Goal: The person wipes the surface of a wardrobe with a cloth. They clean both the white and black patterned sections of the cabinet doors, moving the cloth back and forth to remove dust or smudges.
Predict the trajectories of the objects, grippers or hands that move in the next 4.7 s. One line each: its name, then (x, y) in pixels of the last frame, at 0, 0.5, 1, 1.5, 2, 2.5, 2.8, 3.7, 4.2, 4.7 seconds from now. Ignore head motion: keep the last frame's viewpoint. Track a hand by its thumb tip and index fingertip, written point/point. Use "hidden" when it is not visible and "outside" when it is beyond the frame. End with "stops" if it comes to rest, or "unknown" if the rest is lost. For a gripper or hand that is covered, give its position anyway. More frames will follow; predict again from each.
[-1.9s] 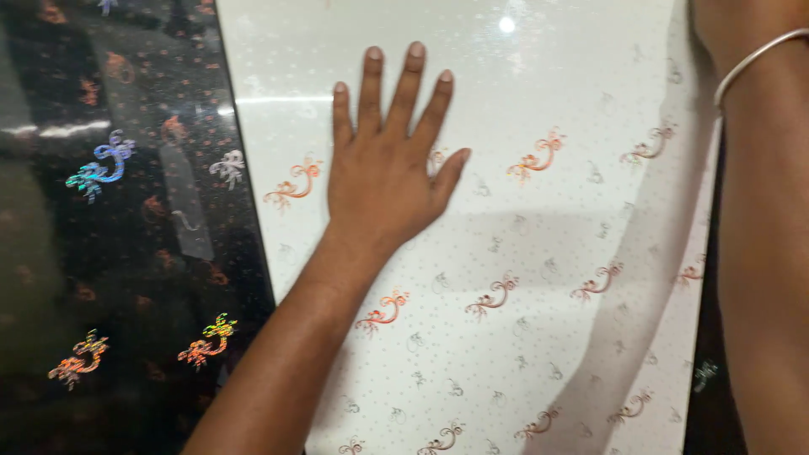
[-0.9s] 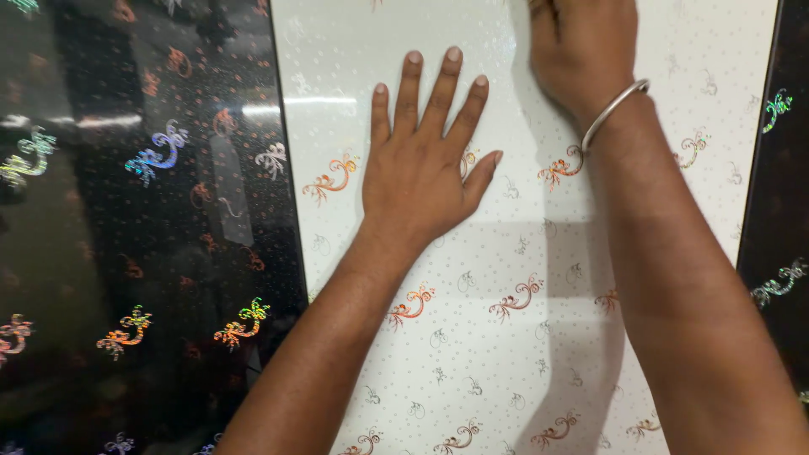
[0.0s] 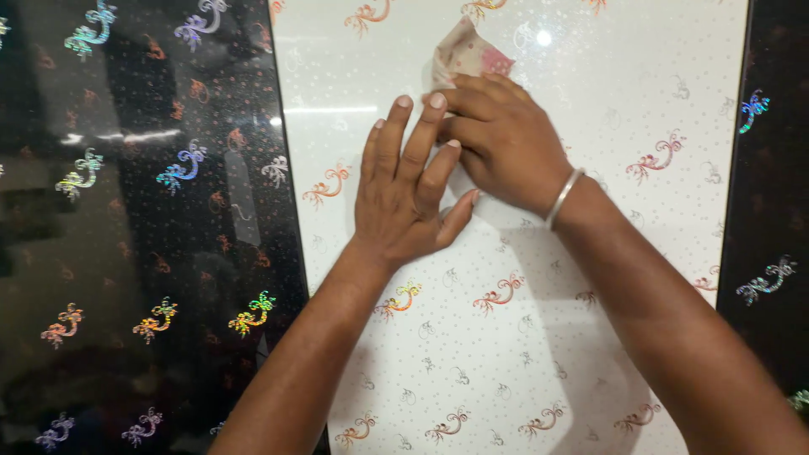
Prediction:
cream and pink cloth: (470, 57) (587, 53) (686, 67) (706, 78) (528, 113) (506, 124) (481, 130) (488, 166) (516, 205) (640, 176)
left hand: (473, 184)/(455, 143) (463, 182)/(454, 142) (462, 182)/(451, 145) (459, 188)/(449, 150) (462, 194)/(434, 138) (461, 226)/(438, 161) (459, 247)/(437, 183) (452, 243)/(415, 177) stops
right hand: (451, 134)/(435, 120) (597, 121)/(592, 122) (716, 100)/(712, 99) (697, 105)/(713, 125) (529, 134)/(538, 146) (518, 144)/(514, 134) (488, 152)/(485, 136) (514, 187)/(488, 161) (535, 231)/(518, 200) (633, 214)/(635, 166)

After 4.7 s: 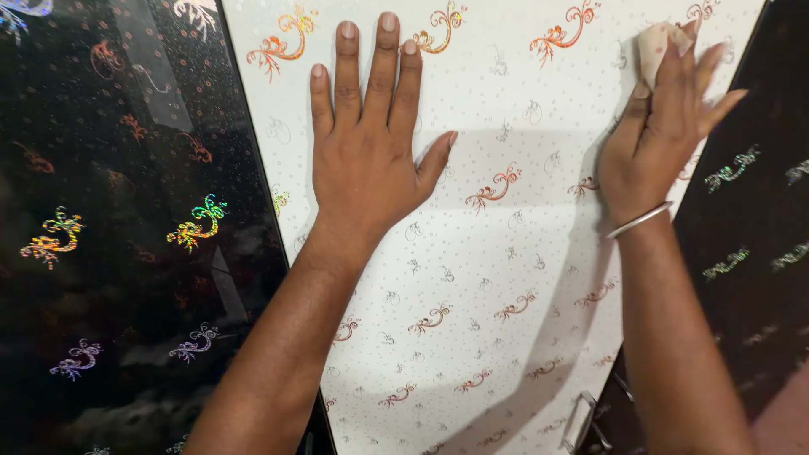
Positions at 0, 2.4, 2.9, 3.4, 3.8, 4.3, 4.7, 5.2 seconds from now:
cream and pink cloth: (660, 53) outside outside outside outside outside outside outside
right hand: (639, 100)/(659, 40) outside outside outside outside outside outside outside

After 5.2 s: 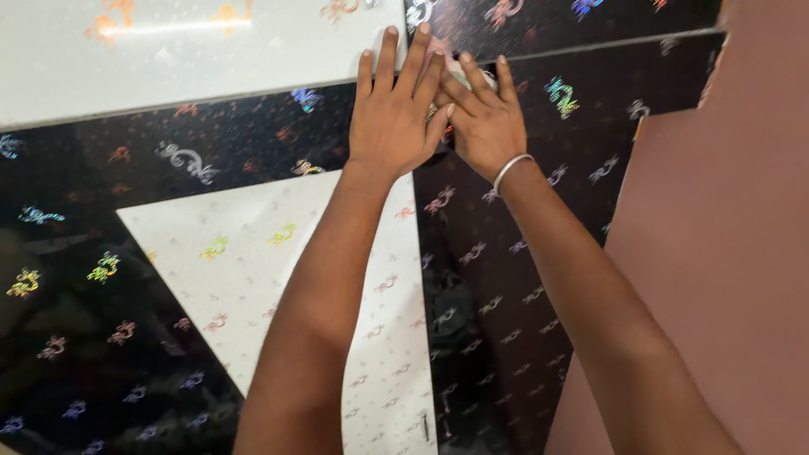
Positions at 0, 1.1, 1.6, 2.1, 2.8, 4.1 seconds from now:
cream and pink cloth: (453, 76) hidden (475, 6) outside outside outside

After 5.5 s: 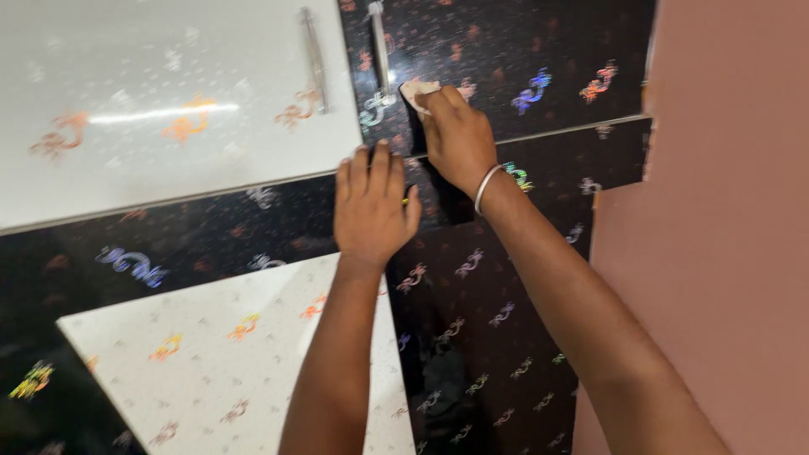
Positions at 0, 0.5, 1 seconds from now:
cream and pink cloth: (420, 96) (398, 121) (369, 117)
left hand: (414, 188)/(396, 153) (416, 191)/(395, 154) (398, 179)/(372, 154)
right hand: (429, 115)/(424, 101) (409, 148)/(395, 138) (372, 131)/(368, 124)

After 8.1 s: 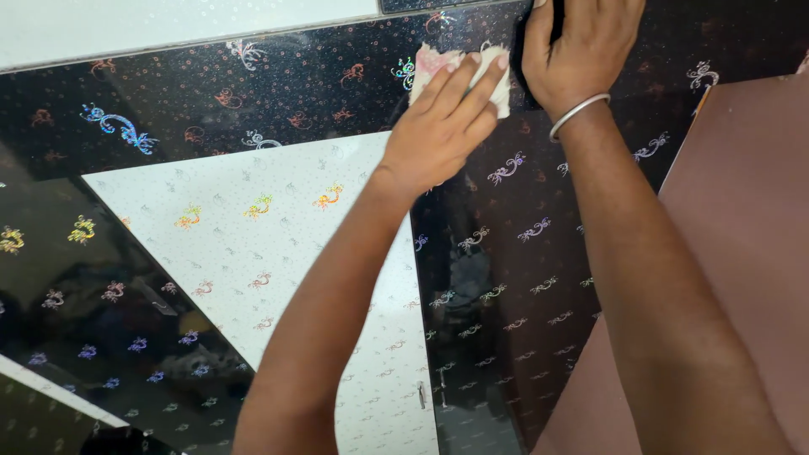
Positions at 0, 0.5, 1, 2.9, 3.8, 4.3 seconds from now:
cream and pink cloth: (460, 78) (374, 56) hidden hidden outside outside
left hand: (476, 124)/(479, 110) (389, 100)/(394, 85) outside unknown
right hand: (555, 11)/outside (549, 11)/(554, 5) (552, 7)/(557, 4) (551, 4)/(553, 3) (547, 10)/(552, 3) (553, 17)/(559, 11)

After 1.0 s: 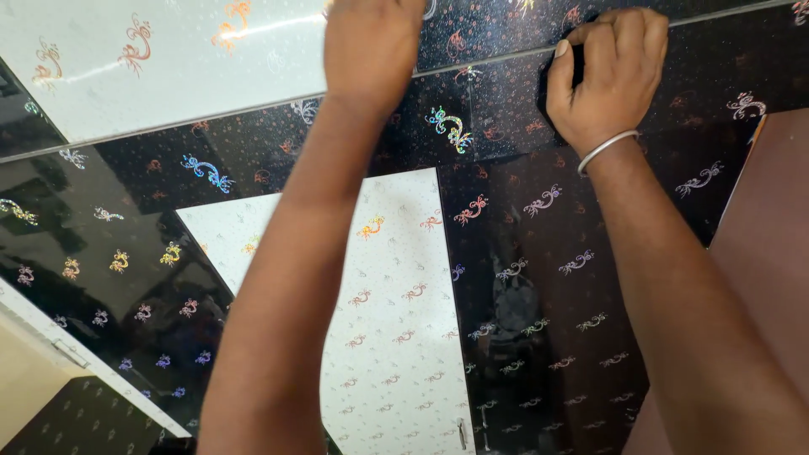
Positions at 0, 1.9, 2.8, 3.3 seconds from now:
cream and pink cloth: hidden hidden (373, 19) (390, 38)

